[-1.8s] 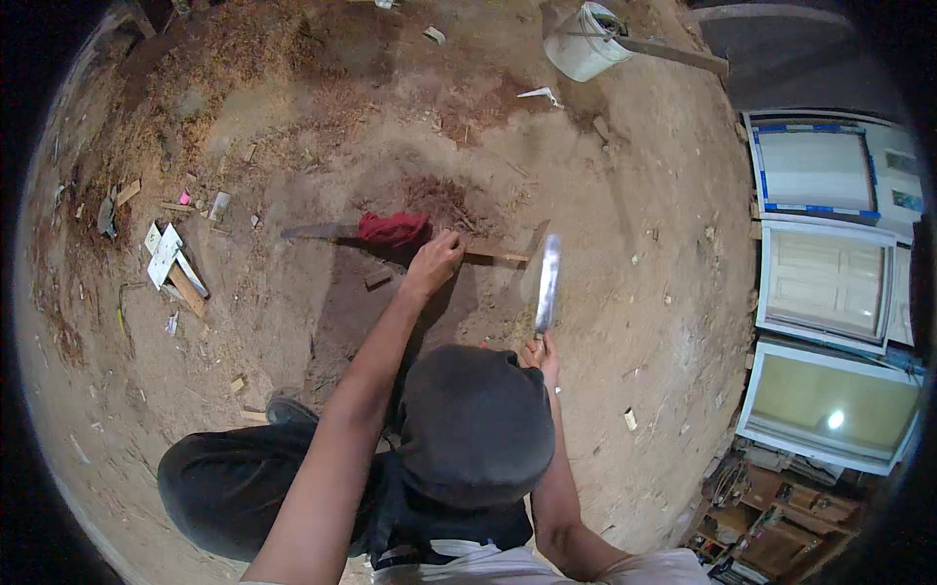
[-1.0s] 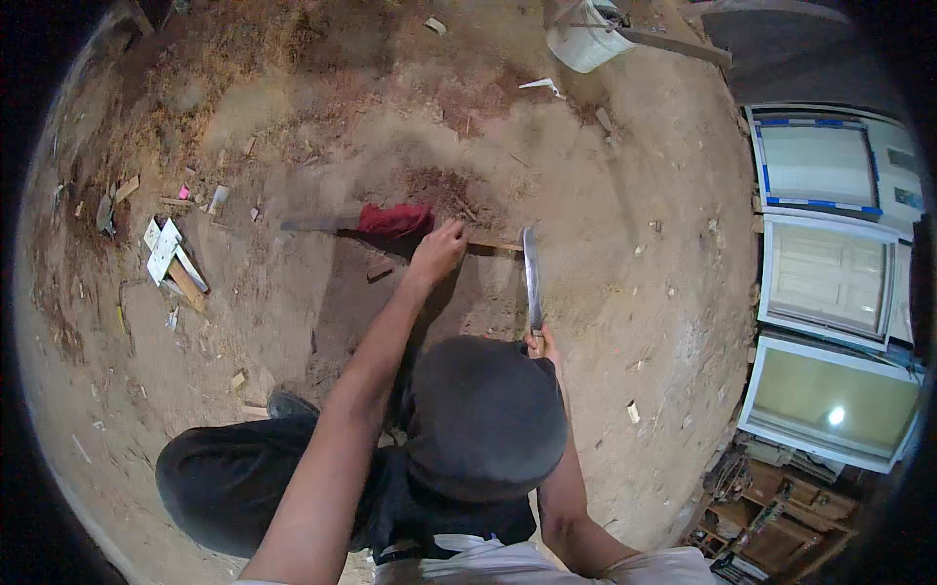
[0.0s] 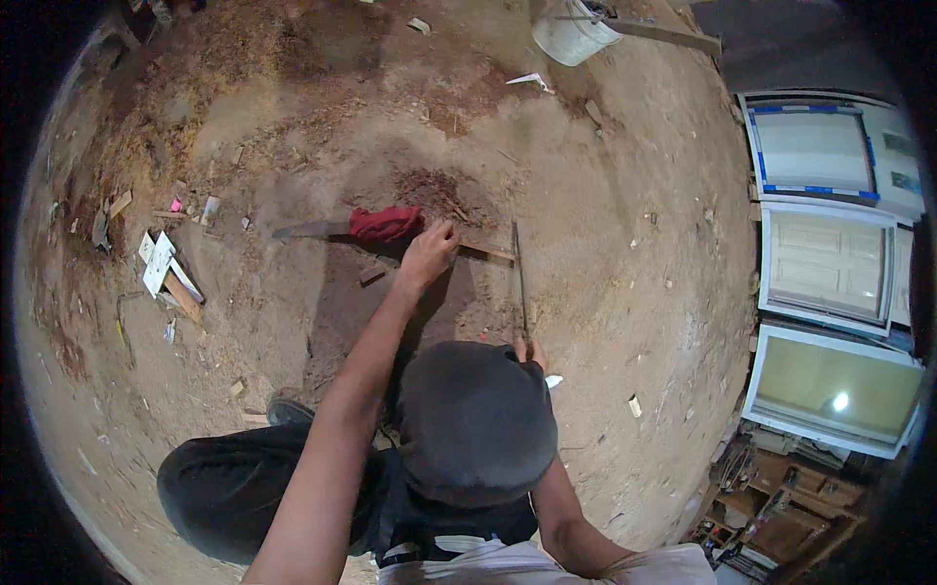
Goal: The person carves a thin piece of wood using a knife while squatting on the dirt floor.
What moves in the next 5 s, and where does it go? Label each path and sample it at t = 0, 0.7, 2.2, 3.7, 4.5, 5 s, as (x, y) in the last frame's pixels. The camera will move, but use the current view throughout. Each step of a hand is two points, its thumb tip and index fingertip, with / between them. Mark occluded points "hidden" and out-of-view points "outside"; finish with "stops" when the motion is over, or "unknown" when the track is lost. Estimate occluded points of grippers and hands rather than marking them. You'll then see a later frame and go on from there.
machete: (523, 288) (567, 277) (544, 269) (526, 267) (530, 266) (577, 267)
thin wooden strip: (477, 249) (476, 233) (480, 239) (483, 232) stops
right hand: (521, 340)/(525, 345) (534, 339)/(537, 340) (535, 313)/(545, 327) (522, 312)/(529, 320) (548, 306)/(536, 325) (553, 323)/(552, 323)

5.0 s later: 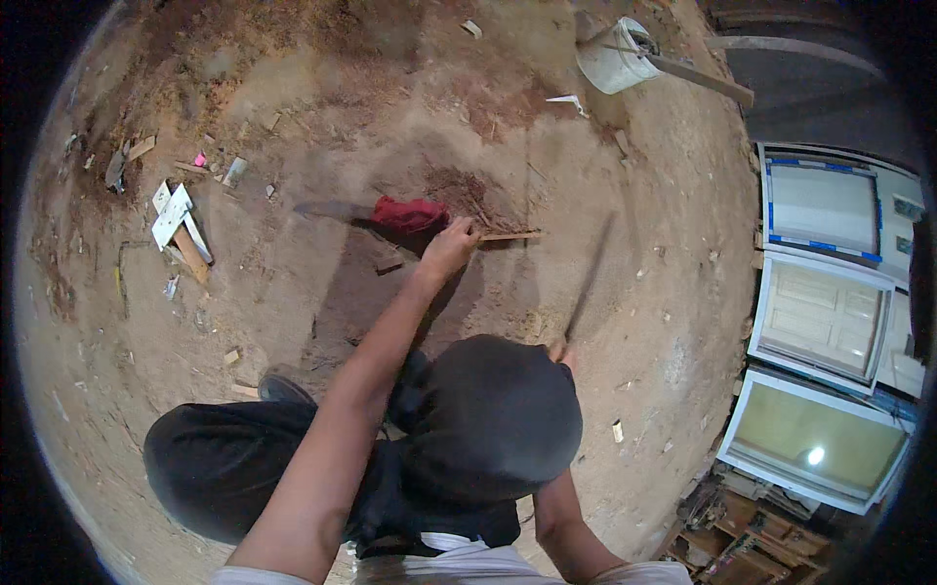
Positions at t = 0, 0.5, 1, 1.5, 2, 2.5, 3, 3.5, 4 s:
machete: (586, 288) (534, 280) (550, 285) (570, 272) (544, 281) (591, 286) (567, 276) (540, 296) (534, 303)
right hand: (555, 338)/(553, 338) (541, 327)/(532, 343) (545, 330)/(548, 332) (570, 319)/(563, 338) (546, 323)/(537, 335) (593, 329)/(578, 347) (555, 335)/(550, 343) (545, 336)/(534, 353) (525, 350)/(523, 369)

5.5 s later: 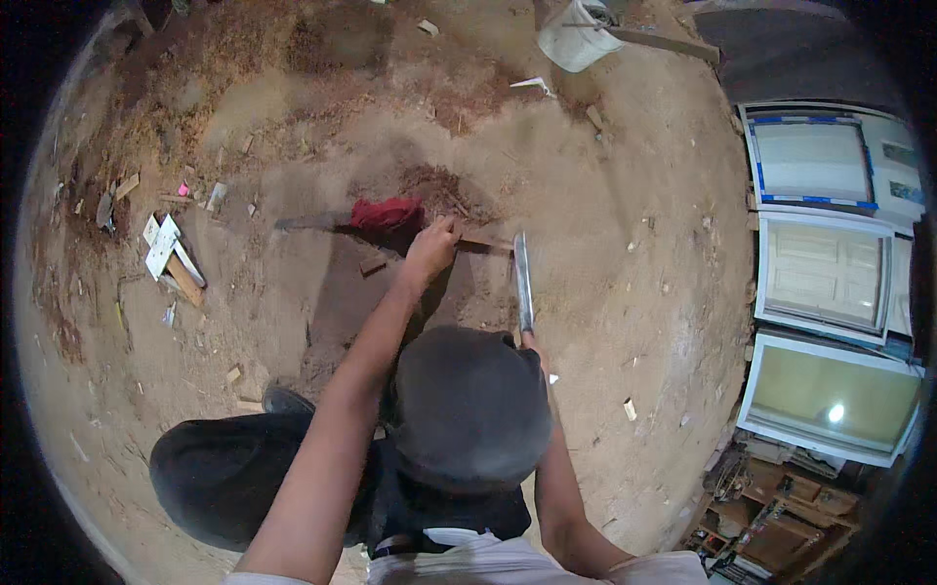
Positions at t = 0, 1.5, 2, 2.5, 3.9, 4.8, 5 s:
machete: (524, 290) (520, 296) (516, 293) (610, 286) (524, 300) (520, 296) (540, 298)
right hand: (532, 335)/(526, 352) (530, 342)/(519, 361) (511, 342)/(511, 359) (564, 344)/(551, 358) (515, 350)/(515, 359) (526, 339)/(516, 363) (551, 346)/(536, 370)

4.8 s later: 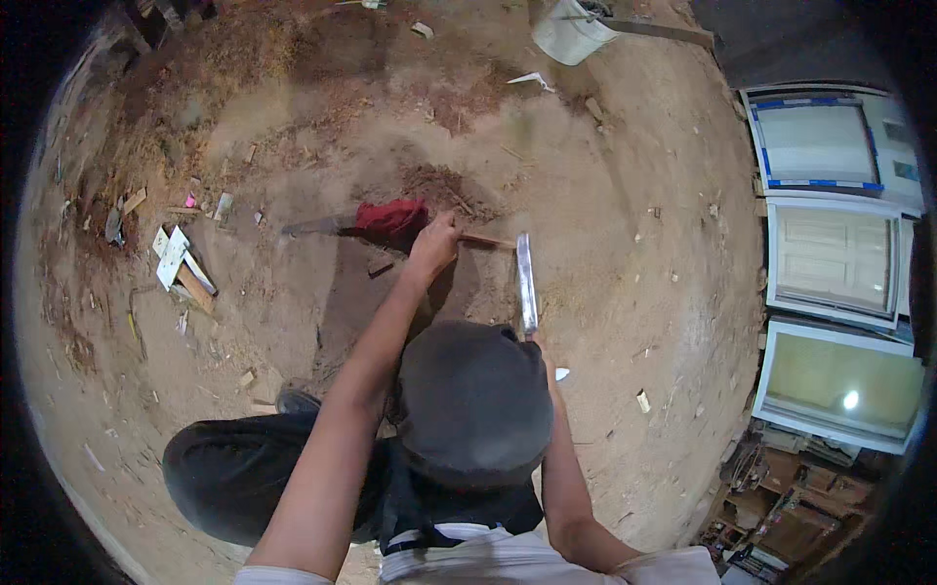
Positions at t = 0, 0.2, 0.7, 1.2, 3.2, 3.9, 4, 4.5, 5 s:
machete: (527, 290) (547, 291) (565, 286) (571, 260) (546, 270) (523, 263) (541, 249) (521, 273) (541, 274)
right hand: (535, 333)/(525, 357) (559, 339)/(545, 363) (558, 337)/(547, 358) (548, 321)/(543, 327) (540, 308)/(538, 316) (529, 302)/(531, 305) (546, 298)/(541, 311) (530, 313)/(529, 321) (539, 320)/(540, 324)

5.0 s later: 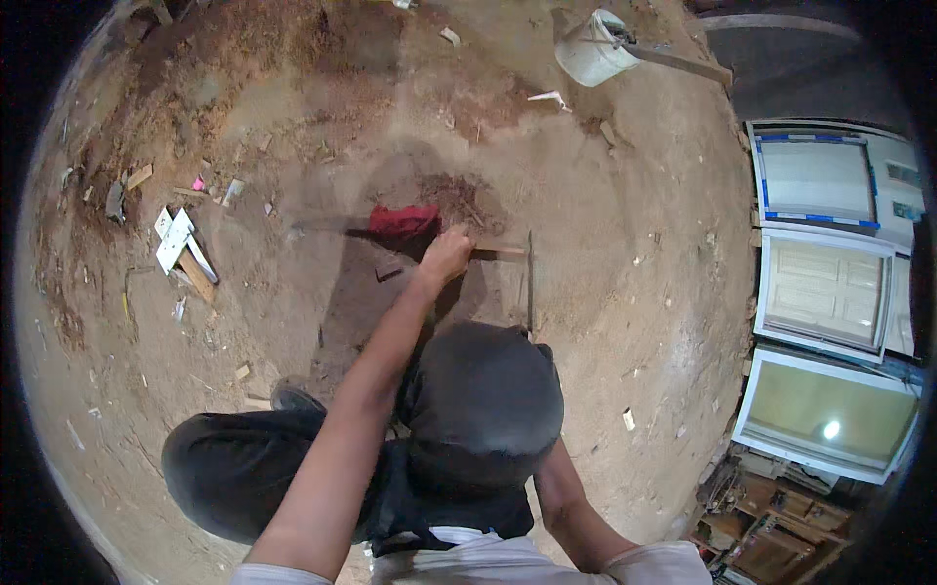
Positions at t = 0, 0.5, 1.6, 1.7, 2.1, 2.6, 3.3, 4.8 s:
machete: (530, 290) (524, 289) (526, 291) (520, 291) (618, 282) (579, 273) (601, 276) (526, 295)
right hand: (526, 334)/(526, 338) (522, 338)/(523, 349) (531, 345)/(527, 353) (522, 342)/(523, 352) (569, 340)/(555, 347) (562, 335)/(549, 351) (568, 338)/(552, 350) (529, 345)/(525, 361)

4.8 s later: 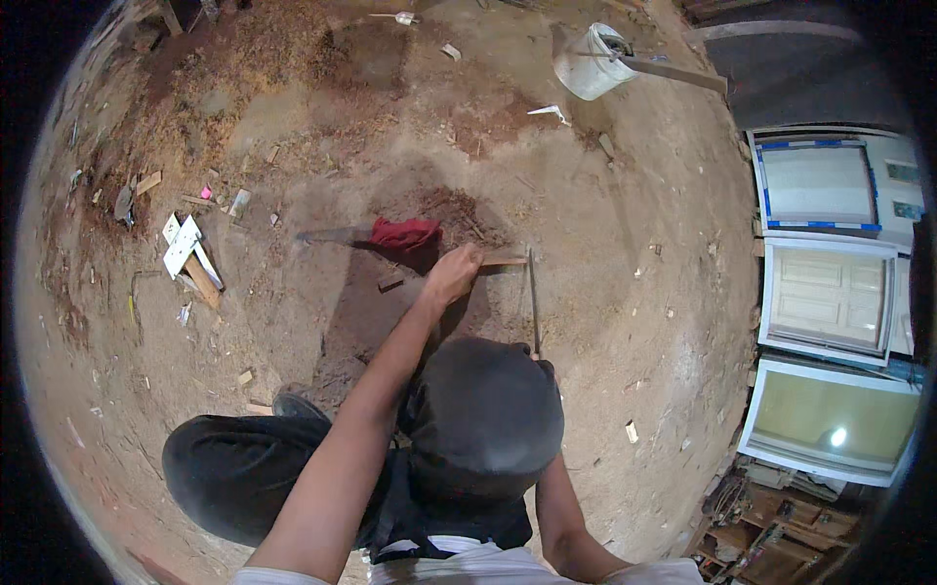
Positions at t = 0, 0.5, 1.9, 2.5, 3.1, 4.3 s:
machete: (534, 307) (532, 308) (577, 265) (559, 239) (549, 253) (601, 223)
thin wooden strip: (495, 260) (488, 259) (488, 201) (464, 178) (482, 244) (493, 183)
left hand: (470, 270)/(476, 259) (464, 267)/(469, 257) (456, 210)/(463, 201) (440, 204)/(445, 206) (475, 266)/(466, 266) (473, 209)/(460, 202)
right hand: (536, 358)/(532, 373) (528, 354)/(529, 364) (566, 333)/(557, 348) (552, 316)/(545, 330) (552, 319)/(554, 329) (589, 262)/(587, 259)

